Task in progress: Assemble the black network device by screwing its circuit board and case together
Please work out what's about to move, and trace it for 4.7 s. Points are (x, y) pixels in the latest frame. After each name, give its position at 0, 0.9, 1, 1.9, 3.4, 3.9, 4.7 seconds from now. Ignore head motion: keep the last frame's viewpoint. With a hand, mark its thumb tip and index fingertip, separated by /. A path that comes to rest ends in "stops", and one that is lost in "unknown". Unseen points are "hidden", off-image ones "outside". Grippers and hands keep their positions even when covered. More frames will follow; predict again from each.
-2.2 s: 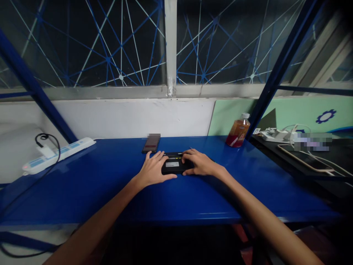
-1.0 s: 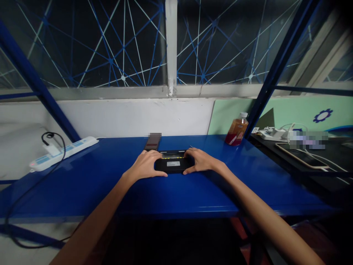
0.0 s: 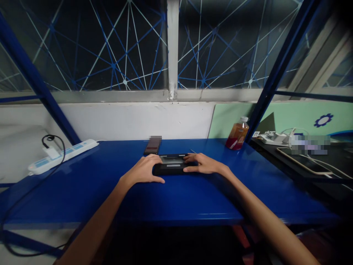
green and black screwdriver: hidden hidden hidden hidden (214, 165) (204, 156) (202, 140)
left hand: (165, 182)/(164, 164) (163, 161)/(165, 157) (161, 157)/(165, 156) (162, 159)/(164, 161) (162, 162)/(164, 164) (160, 162)/(163, 163) (164, 158)/(166, 160)
right hand: (185, 171)/(184, 166) (185, 163)/(185, 160) (184, 162)/(184, 160) (185, 161)/(185, 162) (183, 162)/(186, 161) (200, 153)/(206, 153) (198, 139)/(200, 139)

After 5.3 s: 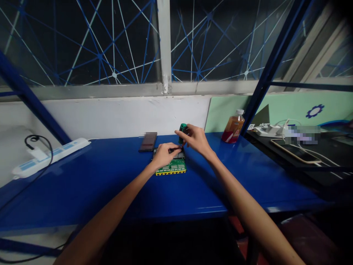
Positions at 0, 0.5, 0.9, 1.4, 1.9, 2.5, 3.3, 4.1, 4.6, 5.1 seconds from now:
right hand: (177, 131)/(184, 137) (177, 135)/(188, 139) (176, 138)/(185, 140) (174, 142)/(177, 143) (175, 142)/(177, 142) (173, 144)/(180, 145) (172, 142)/(184, 147) (172, 143)/(183, 148) (173, 143)/(179, 147) (175, 143)/(176, 143)

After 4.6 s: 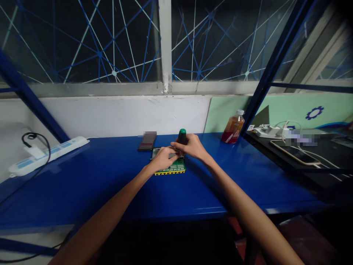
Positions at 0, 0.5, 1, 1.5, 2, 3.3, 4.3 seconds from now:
right hand: (173, 143)/(178, 147) (175, 143)/(176, 143) (174, 143)/(176, 140) (173, 144)/(177, 141) (172, 144)/(177, 143) (176, 142)/(179, 144) (179, 138)/(180, 140)

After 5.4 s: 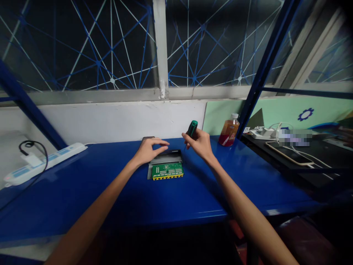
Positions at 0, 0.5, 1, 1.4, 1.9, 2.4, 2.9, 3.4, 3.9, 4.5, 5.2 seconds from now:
green and black screwdriver: (190, 133) (171, 145) (169, 148) stops
left hand: (168, 147)/(170, 145) (166, 165)/(170, 164) (169, 169)/(171, 170) (169, 169)/(171, 171) (169, 170)/(170, 171) (169, 169)/(171, 169) stops
right hand: (184, 133)/(187, 138) (163, 150)/(169, 153) (163, 153)/(171, 157) (163, 153)/(170, 157) (160, 158)/(167, 157) (160, 158)/(165, 156) (162, 159)/(164, 154) (161, 158)/(164, 154) (161, 158)/(163, 155) (160, 159)/(163, 158) (161, 159)/(164, 161)

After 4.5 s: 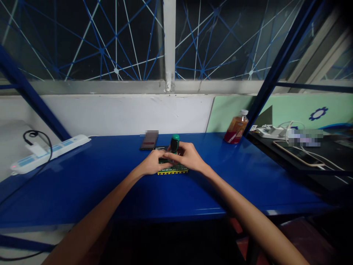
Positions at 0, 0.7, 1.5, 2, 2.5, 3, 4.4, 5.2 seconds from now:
green and black screwdriver: (174, 145) (175, 145) (176, 145) (176, 146) (177, 144) (177, 144) (210, 125) (202, 128)
left hand: (174, 164)/(176, 162) (175, 166)/(177, 164) (174, 166)/(176, 164) (174, 166)/(175, 165) (175, 165)/(176, 164) (175, 165)/(176, 165) (195, 161)/(199, 160) (167, 145)/(169, 145)
right hand: (166, 154)/(169, 153) (166, 154)/(169, 156) (166, 153)/(169, 155) (167, 152)/(169, 155) (168, 149)/(170, 151) (168, 149)/(171, 148) (205, 121)/(206, 128) (197, 124)/(198, 131)

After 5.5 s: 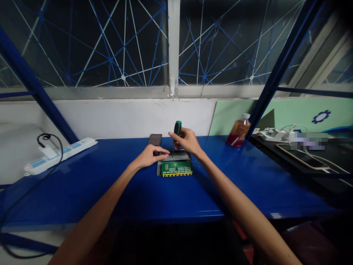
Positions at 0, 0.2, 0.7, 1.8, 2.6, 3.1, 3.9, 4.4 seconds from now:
green and black screwdriver: (176, 133) (169, 138) (166, 141) (165, 143) (168, 142) stops
left hand: (168, 157)/(171, 155) (167, 158)/(169, 157) stops
right hand: (170, 134)/(175, 139) (161, 140)/(167, 145) (160, 145)/(168, 148) (162, 145)/(163, 139) (163, 147)/(167, 147) stops

